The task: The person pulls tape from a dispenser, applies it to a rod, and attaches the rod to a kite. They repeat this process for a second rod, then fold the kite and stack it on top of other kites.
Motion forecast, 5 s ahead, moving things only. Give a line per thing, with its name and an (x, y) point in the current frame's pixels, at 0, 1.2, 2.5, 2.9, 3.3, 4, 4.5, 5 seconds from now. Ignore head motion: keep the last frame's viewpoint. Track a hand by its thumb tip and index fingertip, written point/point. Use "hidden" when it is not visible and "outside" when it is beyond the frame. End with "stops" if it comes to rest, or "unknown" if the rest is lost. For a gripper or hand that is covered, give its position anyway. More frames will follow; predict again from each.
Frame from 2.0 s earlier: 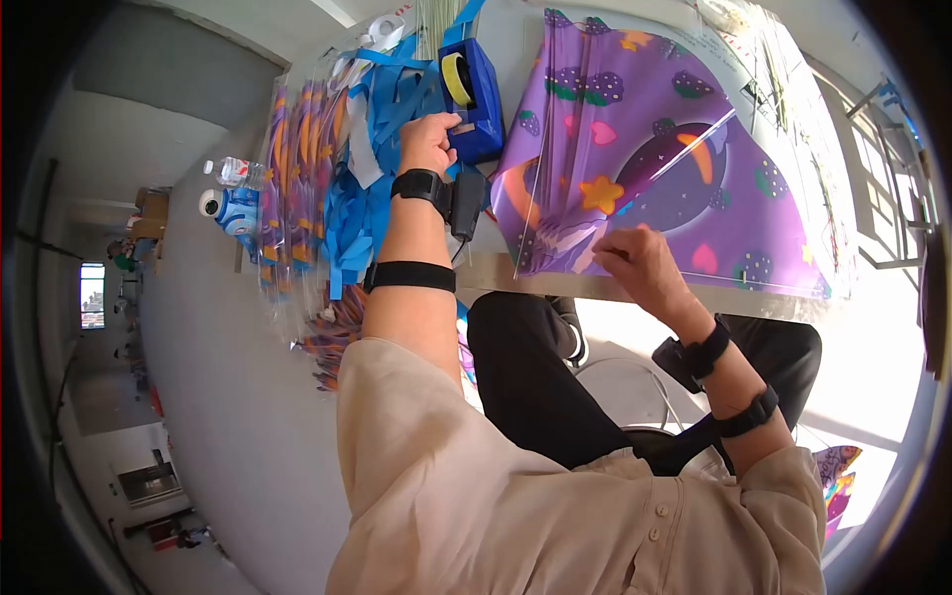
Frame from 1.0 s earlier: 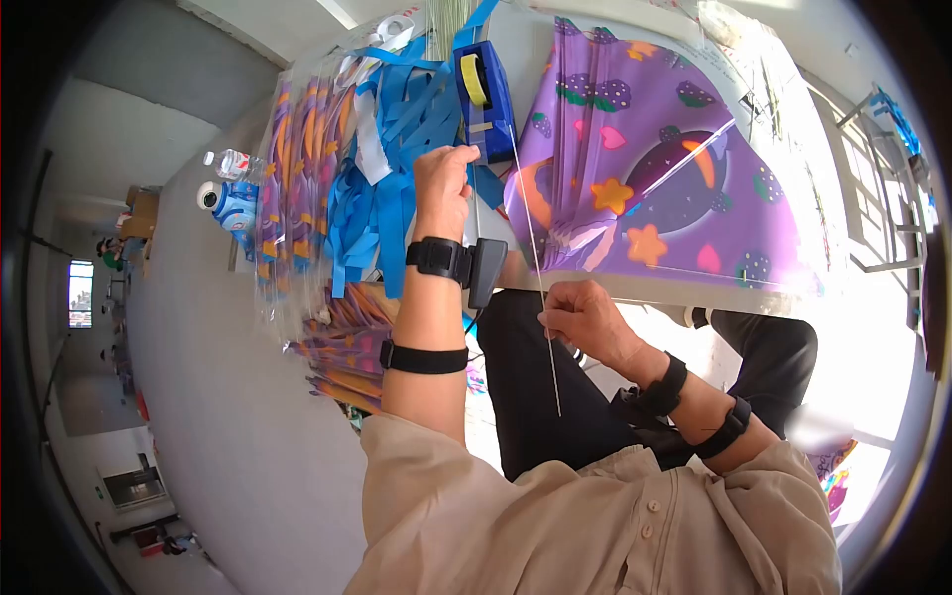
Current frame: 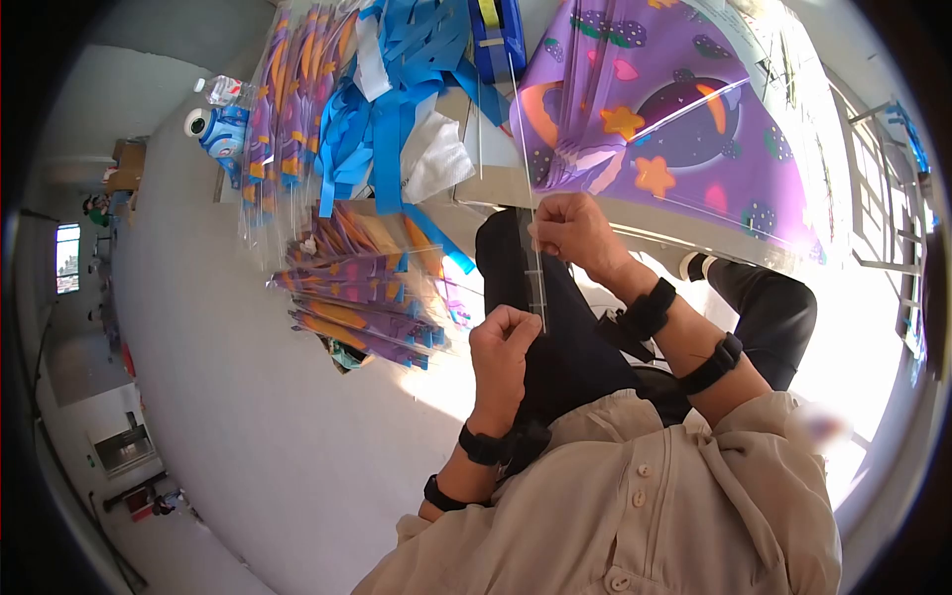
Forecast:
thin white rod: (528, 186) (562, 81) stops
long clear tape strip: (516, 186) (507, 192) (767, 336) (776, 264) (774, 247) (758, 232) (753, 232) (750, 230)
left hand: (536, 318)/(535, 330) (509, 337)/(502, 349) (670, 350)/(665, 347) (684, 261)/(683, 258) (684, 221)/(680, 219) (670, 189)/(666, 192) (668, 195)/(663, 197) (668, 198)/(664, 198)
right hand: (534, 229)/(543, 238) (493, 52)/(500, 56) (846, 318)/(848, 318) (829, 280)/(833, 280) (831, 270)/(830, 268) (819, 251)/(819, 253) (814, 249)/(817, 259) (810, 248)/(816, 256)

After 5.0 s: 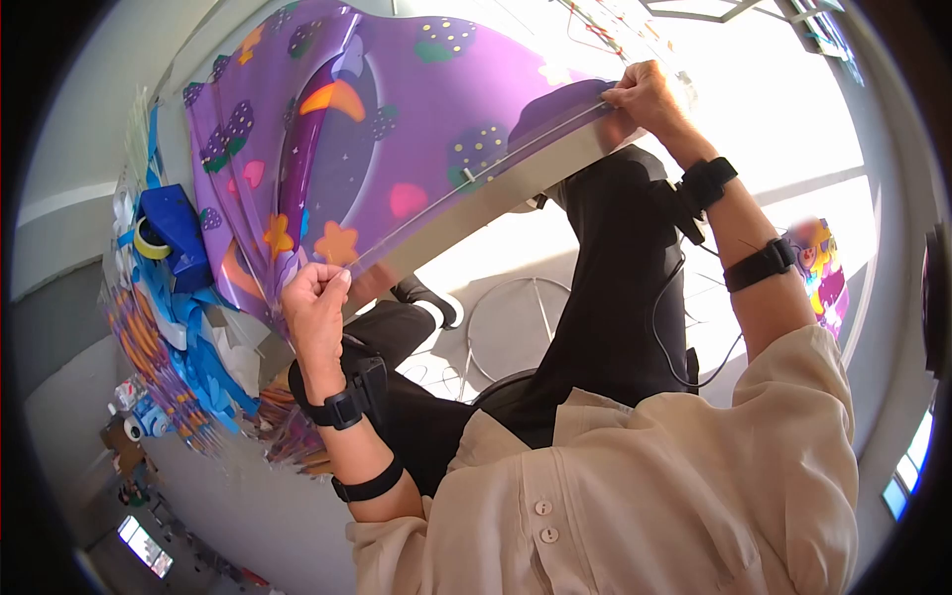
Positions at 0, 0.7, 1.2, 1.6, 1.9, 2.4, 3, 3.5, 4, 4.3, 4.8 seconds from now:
left hand: (345, 272)/(344, 274) (345, 262)/(342, 264) (350, 261)/(342, 264) (352, 262)/(344, 266) (352, 262)/(344, 266) (353, 262)/(339, 269) (378, 261)/(354, 235) (490, 241)/(439, 194) (393, 288)/(331, 273) (233, 322)/(223, 318) (165, 272)/(168, 274)
right hand: (600, 93)/(619, 93) (605, 89)/(618, 93) (604, 88)/(618, 92) (604, 88)/(619, 93) (602, 90)/(618, 94) (601, 94)/(619, 92) (582, 111)/(587, 91) (509, 233)/(490, 152) (588, 185)/(598, 85) (565, 189)/(543, 120) (439, 320)/(417, 303)

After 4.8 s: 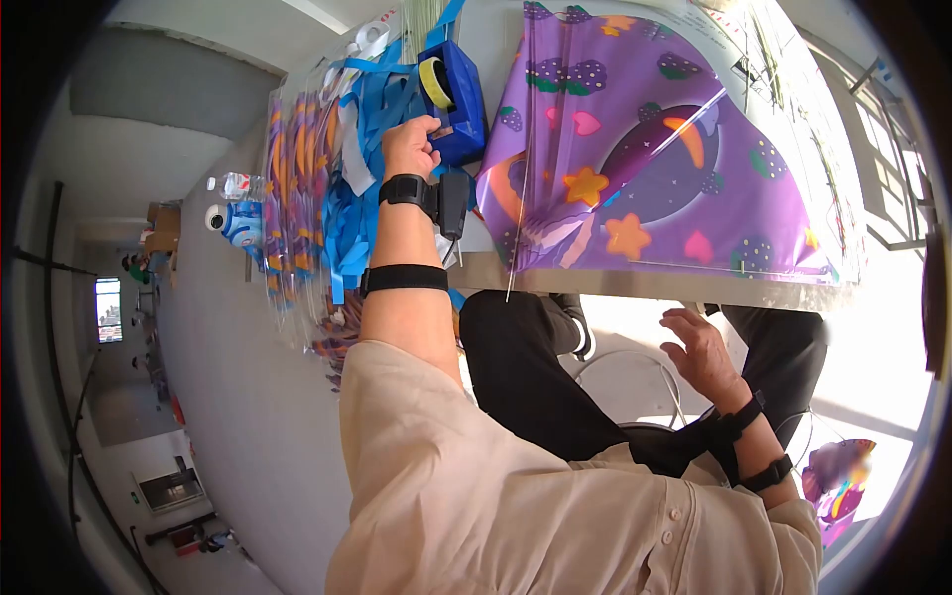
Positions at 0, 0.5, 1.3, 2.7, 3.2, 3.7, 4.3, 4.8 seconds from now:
short clear tape piece: hidden (442, 140) (440, 134) (774, 310) (741, 270) (728, 268) stops
left hand: (436, 118)/(432, 123) (436, 142)/(430, 151) (439, 119)/(426, 116) (762, 310)/(760, 293) (724, 282)/(718, 245) (714, 279)/(708, 247) stops
right hand: (668, 347)/(667, 325) (673, 320)/(671, 311) (670, 320)/(670, 314) (789, 320)/(787, 324) (772, 270)/(771, 272) (754, 264)/(754, 264) (752, 258)/(759, 262) (752, 260)/(765, 271)

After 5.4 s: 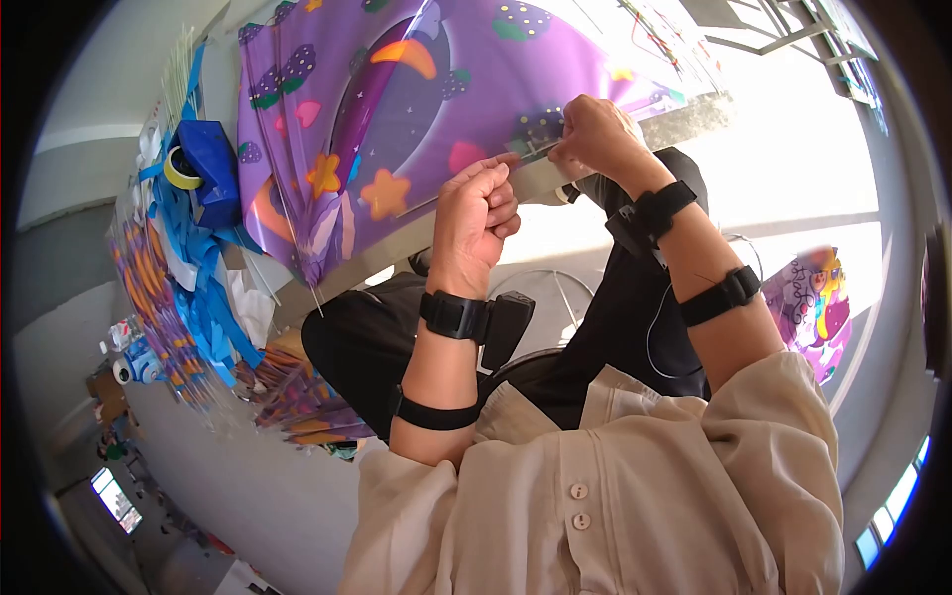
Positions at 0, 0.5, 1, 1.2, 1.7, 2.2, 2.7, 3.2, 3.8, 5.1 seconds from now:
purple patterned kite: (446, 110) (446, 110) (446, 110) (446, 110) (446, 110) (446, 110) (444, 110) (445, 108) (442, 97) (273, 114)
left hand: (503, 166)/(514, 158) (507, 162)/(519, 157) (508, 164)/(517, 154) (509, 164)/(518, 155) (515, 181)/(515, 140) (508, 203)/(500, 149) (516, 211)/(489, 146) (513, 211)/(491, 150) (501, 200)/(469, 144) (286, 165)/(273, 165)
right hand: (558, 152)/(577, 137) (559, 157)/(577, 140) (531, 156)/(570, 135) (526, 157)/(565, 134) (529, 162)/(563, 140) (655, 96)/(659, 85) (645, 88)/(649, 84) (652, 90)/(655, 88) (679, 54)/(675, 60) (659, 23)/(665, 29)

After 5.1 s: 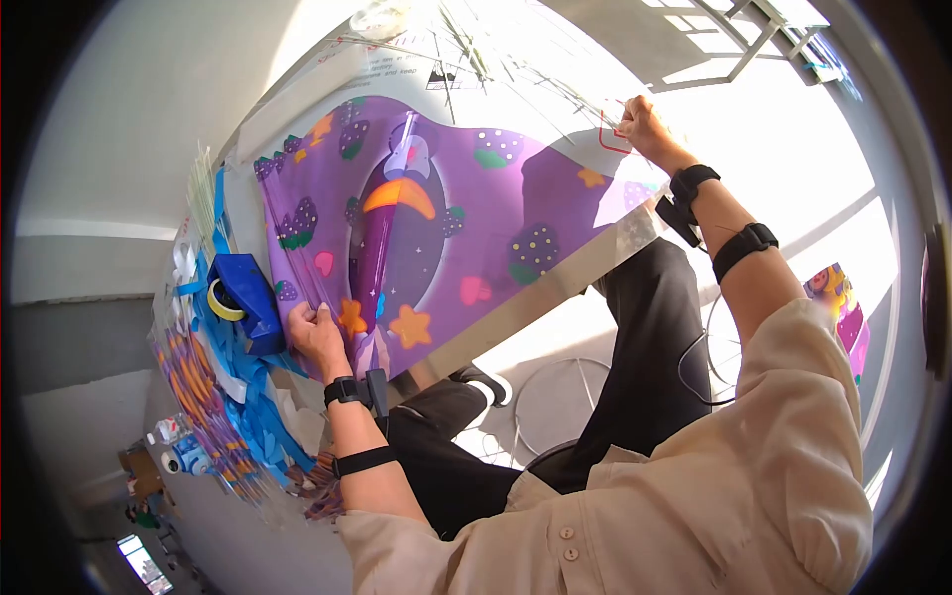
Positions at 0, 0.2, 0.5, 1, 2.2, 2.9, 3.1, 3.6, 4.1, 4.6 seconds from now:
thin white rod: (573, 98) (561, 121) (566, 126) (533, 235) (528, 254) (525, 268) stops
left hand: (320, 302)/(309, 302) (331, 295)/(318, 288) (419, 285)/(412, 276) (523, 265)/(526, 271) (440, 328)/(443, 327) (440, 340)/(445, 337) (440, 340)/(445, 338) (438, 340)/(443, 334) (439, 338)/(442, 333) (443, 329)/(448, 327)
right hand: (622, 113)/(628, 118) (609, 149)/(613, 153) (612, 146)/(619, 150) (534, 297)/(543, 301) (626, 188)/(632, 187) (538, 264)/(531, 259) stops

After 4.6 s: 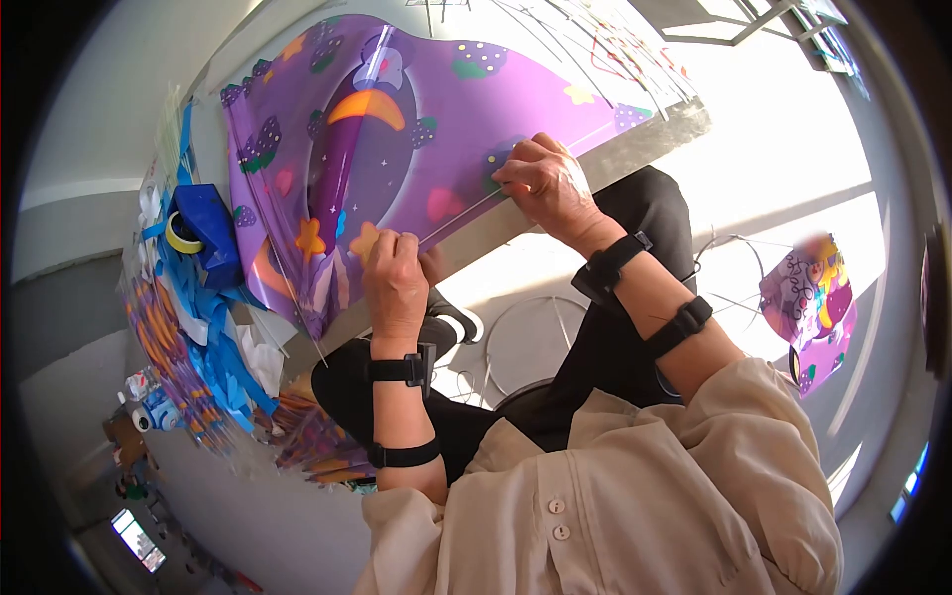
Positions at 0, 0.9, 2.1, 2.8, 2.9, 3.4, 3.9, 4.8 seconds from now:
thin white rod: (501, 189) (503, 186) (504, 189) (503, 189) (503, 189) (500, 189) (486, 197) (466, 209)
left hand: (407, 247)/(412, 245) (400, 249)/(410, 241) (421, 234)/(429, 225) (419, 234)/(428, 225) (420, 233)/(428, 224) (420, 235)/(427, 226) (450, 253)/(434, 231) (309, 277)/(294, 267)
right hand: (511, 184)/(503, 177) (512, 186)/(503, 178) (512, 187)/(502, 177) (511, 184)/(510, 187) (510, 185)/(510, 188) (530, 211)/(511, 182) (519, 225)/(506, 179) (508, 252)/(464, 204)

